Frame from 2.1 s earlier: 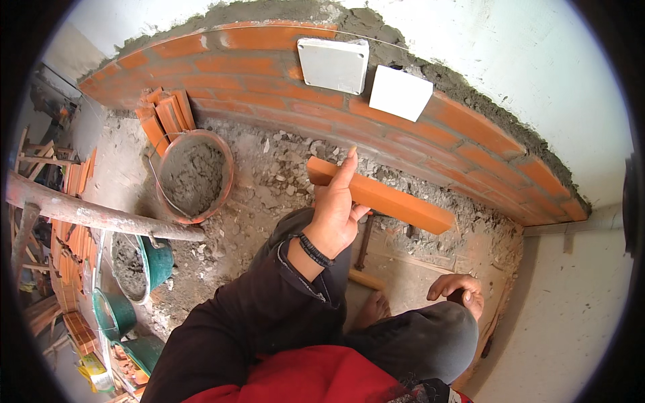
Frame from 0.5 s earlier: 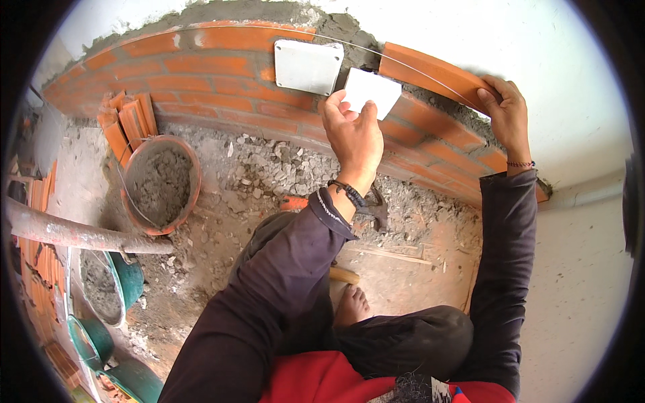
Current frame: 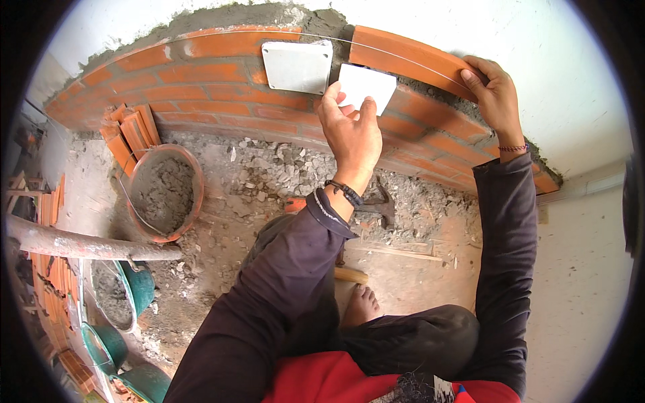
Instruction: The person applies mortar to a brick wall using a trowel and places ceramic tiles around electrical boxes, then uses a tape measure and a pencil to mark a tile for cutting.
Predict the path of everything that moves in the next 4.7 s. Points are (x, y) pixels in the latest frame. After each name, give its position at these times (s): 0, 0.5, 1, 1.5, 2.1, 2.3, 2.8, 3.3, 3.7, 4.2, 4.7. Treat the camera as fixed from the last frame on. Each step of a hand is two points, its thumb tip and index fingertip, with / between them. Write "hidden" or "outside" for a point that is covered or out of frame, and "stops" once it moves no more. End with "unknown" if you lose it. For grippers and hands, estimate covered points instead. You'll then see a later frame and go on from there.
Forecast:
orange rectangular ceramic tile: (415, 58) (401, 58) (397, 58) (393, 60) (399, 61) (406, 62) (421, 69) (411, 68) (411, 61) (413, 64) (413, 67)
left hand: (369, 100)/(339, 87) (375, 102)/(340, 86) (371, 103)/(337, 86) (387, 103)/(357, 68) (385, 42)/(375, 9) (388, 49)/(384, 18) (376, 43)/(369, 29) (377, 40)/(372, 30) (372, 23)/(372, 20) (368, 21)/(368, 17) (371, 25)/(373, 19)
right hand: (463, 70)/(465, 58) (447, 67)/(450, 56) (444, 67)/(448, 57) (440, 65)/(442, 56) (435, 63)/(436, 54) (439, 64)/(438, 54) (463, 53)/(462, 53) (458, 51)/(461, 52) (460, 67)/(457, 54) (461, 68)/(457, 55) (461, 73)/(457, 58)

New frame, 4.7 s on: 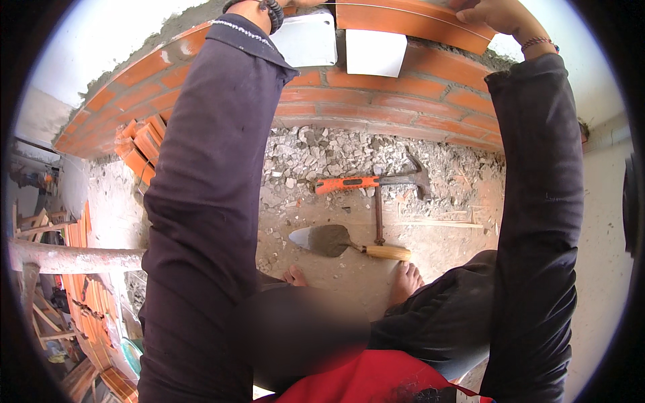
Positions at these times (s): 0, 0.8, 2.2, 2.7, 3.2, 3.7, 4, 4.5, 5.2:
right hand: (467, 19)/(458, 7) (464, 15)/(457, 4) (461, 10)/(455, 0) (459, 5)/outside (460, 6)/outside (462, 9)/(455, 1) (460, 5)/outside (459, 18)/(452, 6) (461, 9)/outside

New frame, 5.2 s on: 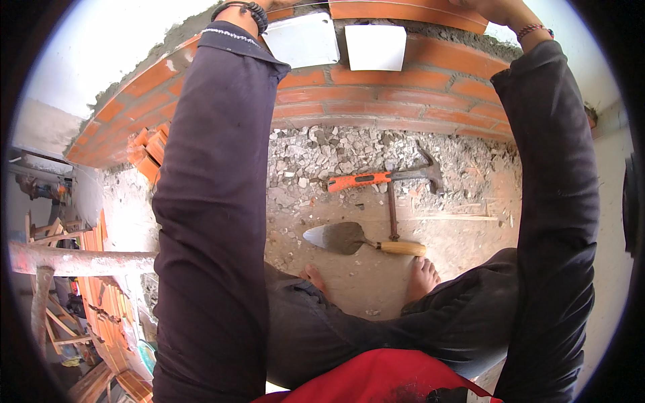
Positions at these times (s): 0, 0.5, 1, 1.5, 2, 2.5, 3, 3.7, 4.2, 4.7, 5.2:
orange rectangular ceramic tile: (409, 9) (402, 0) outside outside outside (410, 8) (408, 11) (408, 13) (410, 14) outside outside
right hand: outside outside outside outside outside outside (456, 5)/outside (457, 5)/outside outside (529, 24)/(513, 27) (516, 256)/(473, 241)

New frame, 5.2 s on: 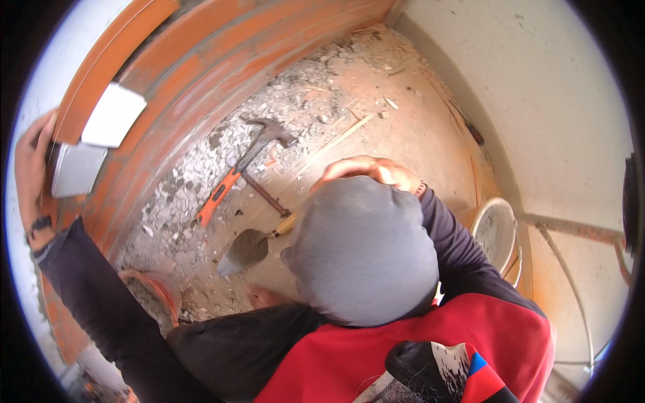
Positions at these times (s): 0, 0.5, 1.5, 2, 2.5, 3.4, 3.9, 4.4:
orange rectangular ceramic tile: (101, 58) (120, 59) hidden hidden hidden (112, 112) (112, 112) (115, 48)
black pencil with white tip: hidden hidden hidden (495, 317) (495, 317) (500, 308) (519, 309) (506, 290)
left hand: (52, 121)/(55, 112) (57, 106)/(60, 100) unknown
right hand: (382, 166)/(322, 186) (356, 190)/(324, 218) (414, 290)/(360, 292) (460, 354)/(456, 336) (468, 322)/(469, 321) (489, 311)/(490, 309) (512, 322)/(504, 311) (497, 306)/(486, 303)

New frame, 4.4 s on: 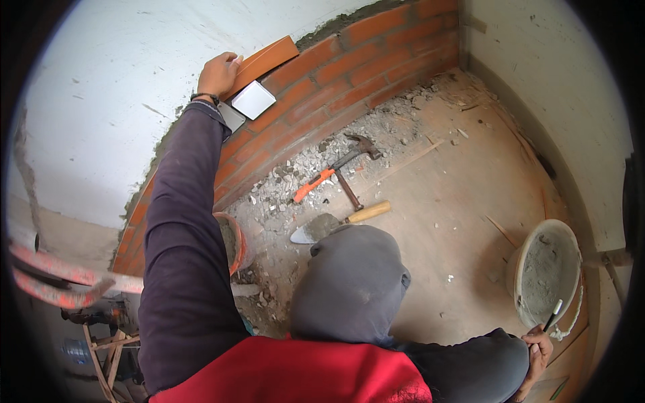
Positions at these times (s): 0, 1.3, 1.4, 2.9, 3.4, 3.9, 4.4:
orange rectangular ceramic tile: (260, 63) (231, 43) (242, 44) (395, 228) (404, 229) stops
black pencil with white tip: (548, 321) (603, 220) (601, 200) outside (556, 377) (577, 285) (525, 88)
tape measure: outside outside outside outside (537, 364) (562, 285) (558, 162)
left hand: (240, 59)/(234, 60) (227, 38)/(225, 39) (234, 44)/(235, 46) (388, 221)/(387, 218) (378, 248)/(379, 249) (402, 198)/(419, 205) (420, 122)/(465, 134)
right hand: (536, 345)/(525, 344) (575, 242)/(576, 244) (568, 223)/(571, 221) outside (454, 346)/(464, 348) (458, 348)/(470, 352) (482, 158)/(484, 106)

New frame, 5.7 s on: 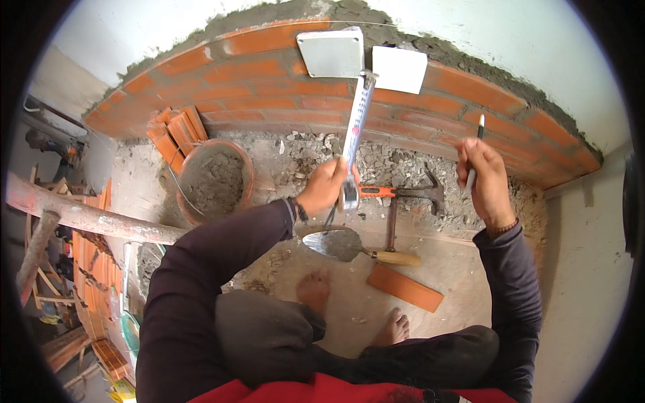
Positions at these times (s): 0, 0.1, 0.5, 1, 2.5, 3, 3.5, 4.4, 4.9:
black pencil with white tip: (478, 143) (473, 160) (474, 188) (468, 194) (467, 199) stops
tape measure: (350, 193) (350, 168) (351, 138) (348, 129) stops
left hand: (346, 160)/(354, 175) (345, 137)/(354, 151) (348, 109)/(360, 123) (350, 102)/(363, 114) stops
right hand: (469, 142)/(457, 150) (463, 162)/(454, 171) (461, 195)/(457, 206) (455, 202)/(452, 212) (455, 207)/(452, 216) stops

